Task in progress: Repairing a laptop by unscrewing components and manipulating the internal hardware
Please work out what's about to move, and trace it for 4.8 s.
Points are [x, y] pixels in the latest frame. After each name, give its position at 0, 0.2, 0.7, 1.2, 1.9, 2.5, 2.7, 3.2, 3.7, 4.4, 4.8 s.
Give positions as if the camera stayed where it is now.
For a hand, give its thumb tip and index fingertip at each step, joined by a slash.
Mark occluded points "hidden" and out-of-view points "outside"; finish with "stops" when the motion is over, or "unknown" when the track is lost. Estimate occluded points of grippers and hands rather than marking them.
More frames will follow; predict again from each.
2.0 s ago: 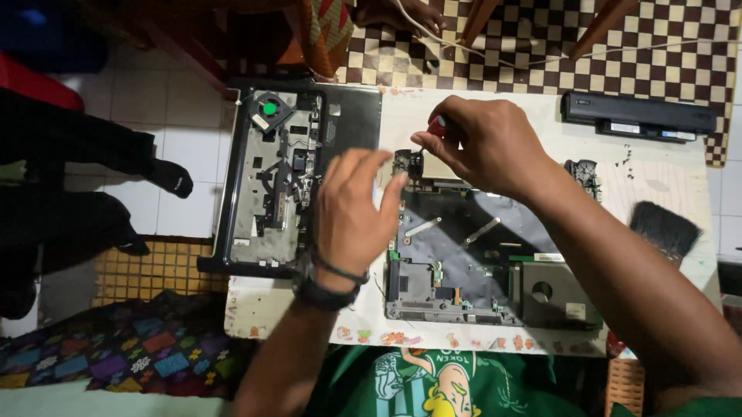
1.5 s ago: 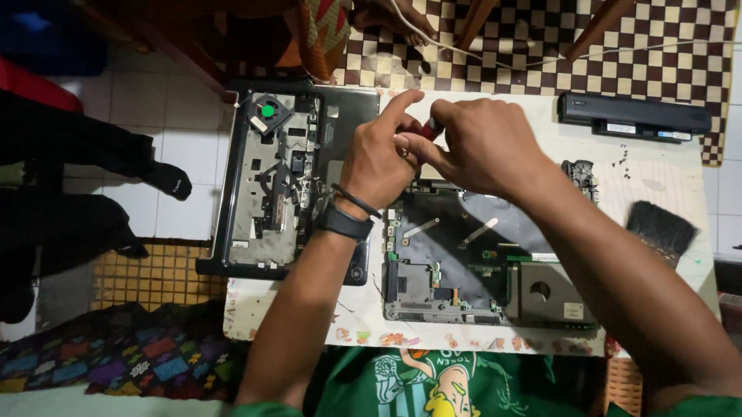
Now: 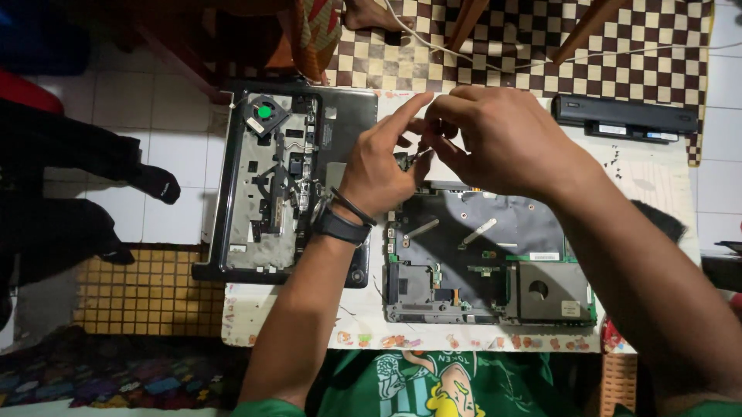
left hand: [428, 150]/[429, 91] [419, 153]/[423, 93] [418, 153]/[421, 93] [409, 171]/[405, 153] [410, 170]/[405, 159] stops
right hand: [425, 134]/[433, 130] [413, 138]/[451, 140] [416, 141]/[447, 137] [431, 143]/[426, 136] [422, 139]/[436, 142] [424, 140]/[429, 139] [432, 144]/[433, 147] [432, 142]/[438, 147] [428, 142]/[434, 149] [428, 137]/[427, 139] [431, 136]/[431, 142]

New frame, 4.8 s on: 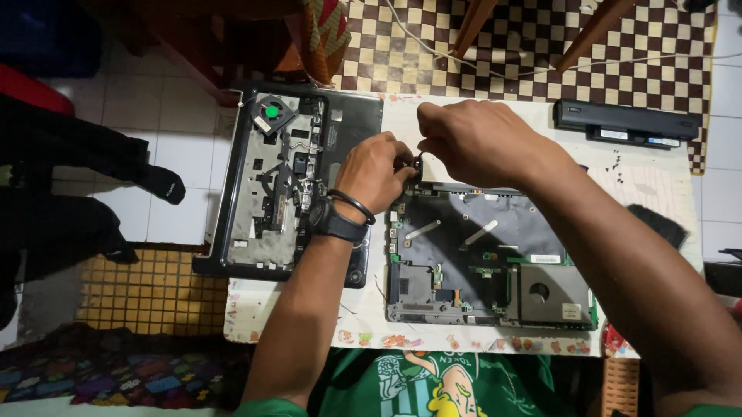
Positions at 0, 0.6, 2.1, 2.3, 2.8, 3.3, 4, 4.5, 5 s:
red and black handled screwdriver: [423, 145] [420, 146] [419, 147] [419, 146] [418, 147] [534, 138] [683, 169] [640, 189] [644, 203]
left hand: [411, 171]/[408, 163] [413, 172]/[409, 162] [413, 172]/[407, 163] [412, 172]/[407, 161] [413, 172]/[407, 163] [415, 174]/[410, 162] [413, 173]/[411, 164] [421, 162]/[411, 150] [318, 162]/[314, 148]
right hand: [434, 137]/[434, 142] [428, 138]/[421, 140] [433, 136]/[420, 134] [429, 134]/[421, 131] [425, 137]/[421, 130] [528, 145]/[540, 146] [701, 174]/[701, 167] [651, 208]/[654, 184] [656, 225]/[659, 203]

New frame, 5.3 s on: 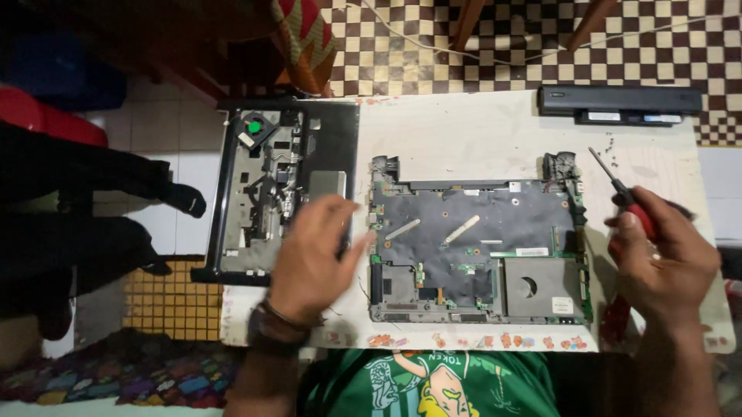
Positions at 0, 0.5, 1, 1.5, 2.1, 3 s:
red and black handled screwdriver: [624, 193] [603, 211] [603, 213] [619, 215] stops
left hand: [371, 236]/[357, 207] [476, 363]/[463, 274] [435, 315]/[419, 256] [229, 231]/[230, 217] [254, 227]/[251, 215] [258, 228]/[243, 221]
right hand: [630, 214]/[638, 190] [607, 230]/[617, 206] [610, 233]/[619, 211] [628, 236]/[633, 212] [622, 236]/[628, 213] [622, 238]/[627, 215]

